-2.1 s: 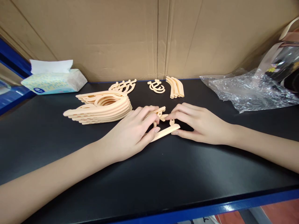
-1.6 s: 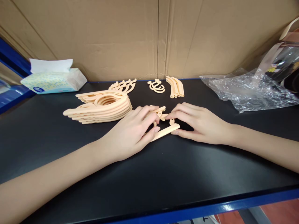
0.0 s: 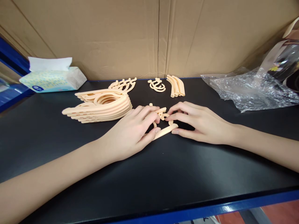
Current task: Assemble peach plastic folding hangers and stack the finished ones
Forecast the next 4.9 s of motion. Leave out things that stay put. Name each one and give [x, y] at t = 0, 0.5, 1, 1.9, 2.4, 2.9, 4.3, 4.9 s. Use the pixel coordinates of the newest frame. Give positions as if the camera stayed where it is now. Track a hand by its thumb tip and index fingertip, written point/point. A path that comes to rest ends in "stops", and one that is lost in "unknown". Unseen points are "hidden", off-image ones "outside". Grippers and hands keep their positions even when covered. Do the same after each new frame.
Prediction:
peach plastic folding hanger: [161, 125] [161, 125] [162, 126] [161, 126] [160, 127] [161, 129] [166, 132] [166, 133]
left hand: [158, 129]/[157, 128] [158, 129]/[157, 127] [159, 129]/[158, 129] [160, 128]/[162, 119] [156, 123]/[156, 118] [156, 124]/[160, 115] [163, 131]/[162, 111] [163, 131]/[160, 115]
right hand: [174, 132]/[169, 124] [174, 131]/[168, 123] [177, 120]/[175, 121] [173, 133]/[165, 120] [174, 131]/[171, 124] [173, 134]/[164, 115] [177, 134]/[192, 139] [177, 126]/[179, 128]

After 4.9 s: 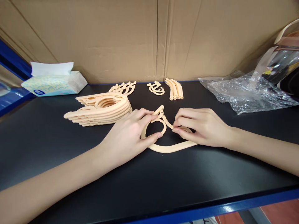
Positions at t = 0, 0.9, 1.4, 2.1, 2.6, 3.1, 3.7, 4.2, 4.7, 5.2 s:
peach plastic folding hanger: [165, 135] [162, 137] [161, 131] [160, 131] [160, 130] [160, 130] [159, 128] [160, 130] [161, 131] [162, 132]
left hand: [162, 133]/[159, 117] [156, 126]/[157, 113] [159, 130]/[162, 118] [167, 147]/[165, 120] [164, 141]/[163, 119] [161, 139]/[161, 121] [154, 136]/[162, 120] [157, 138]/[164, 121] [162, 141]/[165, 122] [164, 144]/[164, 123]
right hand: [175, 129]/[178, 130] [177, 156]/[182, 150] [176, 137]/[172, 137] [172, 137]/[167, 127] [172, 137]/[168, 128] [172, 138]/[166, 128] [172, 133]/[166, 123] [171, 138]/[165, 122] [172, 141]/[166, 123] [174, 139]/[167, 123]

